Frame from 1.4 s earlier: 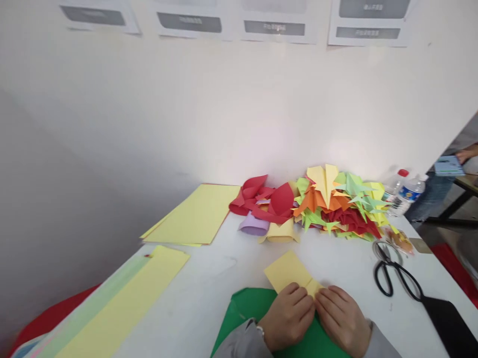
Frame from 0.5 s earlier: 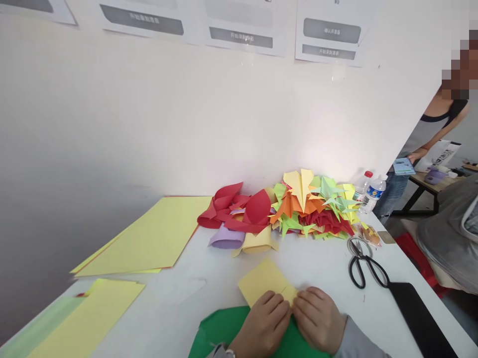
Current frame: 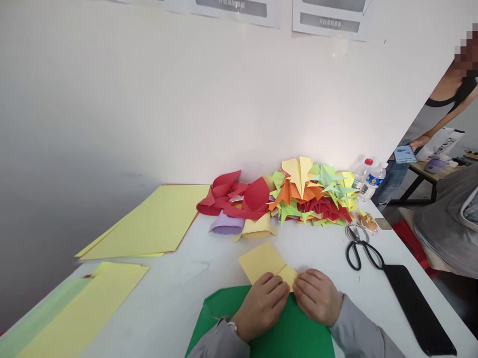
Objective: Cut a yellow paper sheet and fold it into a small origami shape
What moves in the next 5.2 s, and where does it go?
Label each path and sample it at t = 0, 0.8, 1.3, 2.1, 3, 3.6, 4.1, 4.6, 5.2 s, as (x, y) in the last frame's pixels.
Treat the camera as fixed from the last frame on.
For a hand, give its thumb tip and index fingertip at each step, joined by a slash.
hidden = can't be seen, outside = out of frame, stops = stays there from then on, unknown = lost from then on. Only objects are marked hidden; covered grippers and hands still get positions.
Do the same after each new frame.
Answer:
left hand: (288, 295)/(289, 299) (282, 289)/(286, 290) stops
right hand: (296, 293)/(291, 291) (306, 283)/(301, 280) (307, 282)/(301, 280) (307, 283)/(301, 280) (307, 282)/(300, 280) (310, 282)/(302, 278) stops

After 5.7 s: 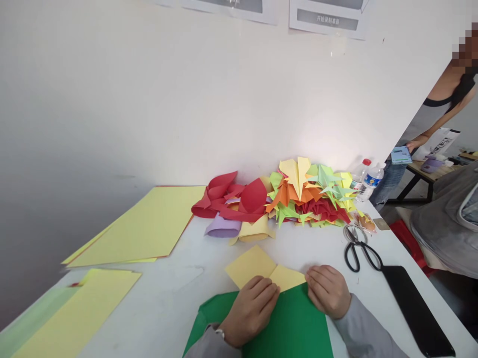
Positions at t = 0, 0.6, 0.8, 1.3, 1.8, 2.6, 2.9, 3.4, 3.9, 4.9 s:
folded yellow origami paper: (264, 270) (263, 270) (263, 269) (264, 270) (262, 266) (268, 268) (268, 267) (273, 266) (276, 265) (276, 264)
right hand: (310, 284)/(303, 281) (312, 281)/(305, 279) (312, 281)/(305, 280) (313, 281)/(305, 280) (315, 277)/(308, 270) (294, 297)/(286, 293) (293, 297)/(287, 294) (294, 294)/(288, 291) (297, 292)/(290, 289) (299, 289)/(292, 285)

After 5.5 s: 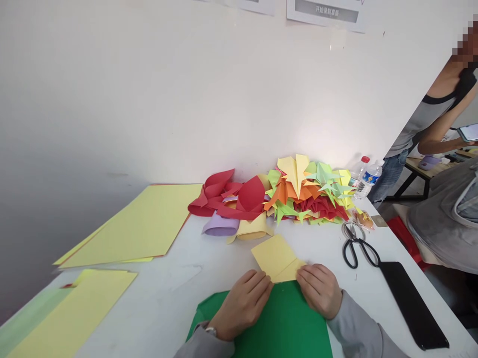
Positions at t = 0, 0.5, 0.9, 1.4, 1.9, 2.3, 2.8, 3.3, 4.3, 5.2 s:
folded yellow origami paper: (278, 260) (277, 260) (277, 263) (265, 272) (272, 282) (271, 273) (275, 253) (269, 245) (272, 251) (295, 291)
left hand: (271, 288)/(274, 288) (269, 287)/(274, 288) (278, 287)/(272, 309) (279, 281)/(269, 313) unknown
right hand: (304, 283)/(294, 278) (304, 283)/(294, 278) (306, 287)/(296, 281) (296, 281)/(306, 255) (287, 297)/(287, 299) (293, 289)/(291, 282) (298, 278)/(304, 280) (302, 269)/(301, 284) (300, 284)/(304, 304) (301, 292)/(298, 267)

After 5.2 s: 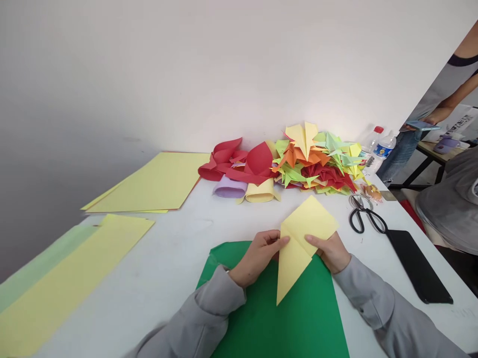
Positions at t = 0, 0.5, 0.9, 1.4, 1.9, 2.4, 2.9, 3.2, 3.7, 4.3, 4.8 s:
folded yellow origami paper: (302, 240) (304, 230) (303, 229) (298, 234) (283, 224) (282, 224) (269, 215) (270, 212) (268, 208) (273, 201) (272, 198)
left hand: (293, 238)/(294, 242) (287, 233)/(285, 239) (292, 247)/(288, 255) (301, 261)/(298, 260) (301, 247)/(298, 256) (301, 248)/(298, 254) (288, 238)/(280, 251) (286, 235)/(281, 236) (282, 232)/(273, 237) (274, 222)/(269, 232) (263, 224)/(261, 232)
right hand: (308, 239)/(304, 222) (302, 244)/(297, 235) (309, 235)/(305, 235) (309, 235)/(302, 240) (296, 248)/(298, 254) (297, 249)/(298, 251) (311, 231)/(317, 237) (314, 229)/(322, 235) (314, 225)/(319, 235) (319, 222)/(320, 231) (316, 222)/(319, 223)

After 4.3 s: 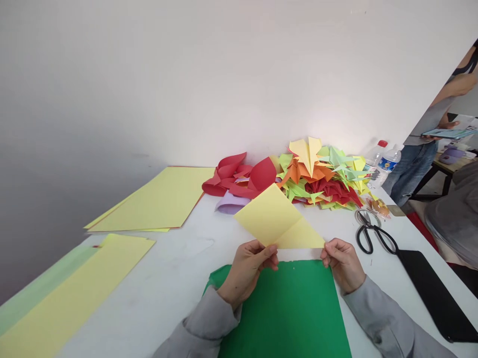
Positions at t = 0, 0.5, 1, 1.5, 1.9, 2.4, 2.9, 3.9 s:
folded yellow origami paper: (278, 221) (276, 218) (295, 251) (301, 255) stops
left hand: (279, 246)/(273, 256) (267, 247)/(265, 256) (280, 261)/(284, 265) (291, 291)/(298, 283) (290, 296)/(298, 285) (290, 292)/(297, 286) (292, 296)/(303, 282) (278, 290)/(301, 285)
right hand: (326, 244)/(327, 253) (323, 243)/(325, 243) (311, 275)/(295, 274) (312, 273)/(310, 262) (309, 255)/(316, 250) (305, 252)/(315, 249) (309, 250)/(312, 248) (313, 250)/(308, 249)

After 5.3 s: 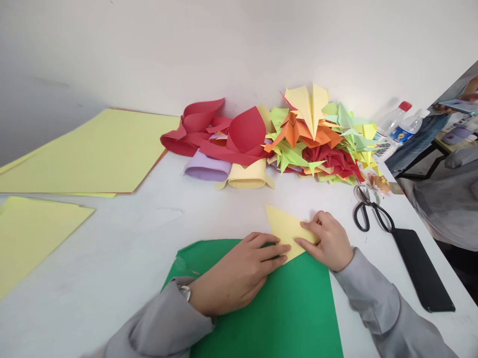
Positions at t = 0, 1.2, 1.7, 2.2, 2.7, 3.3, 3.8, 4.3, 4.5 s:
folded yellow origami paper: (291, 232) (290, 231) (288, 230) (288, 229) (290, 229) (289, 228) (284, 220) stops
left hand: (268, 269)/(294, 263) (283, 268)/(294, 260) (287, 262)/(292, 261) (292, 257)/(291, 261) (291, 260)/(297, 257) (289, 275)/(301, 256) (278, 260)/(292, 244) (278, 270)/(291, 249) (278, 270)/(291, 251)
right hand: (297, 239)/(300, 226) (299, 242)/(300, 226) (290, 255)/(300, 226) (296, 245)/(300, 226) (297, 247)/(300, 225) (298, 247)/(301, 216) (287, 269)/(286, 241) (297, 249)/(289, 239) (304, 244)/(297, 238)

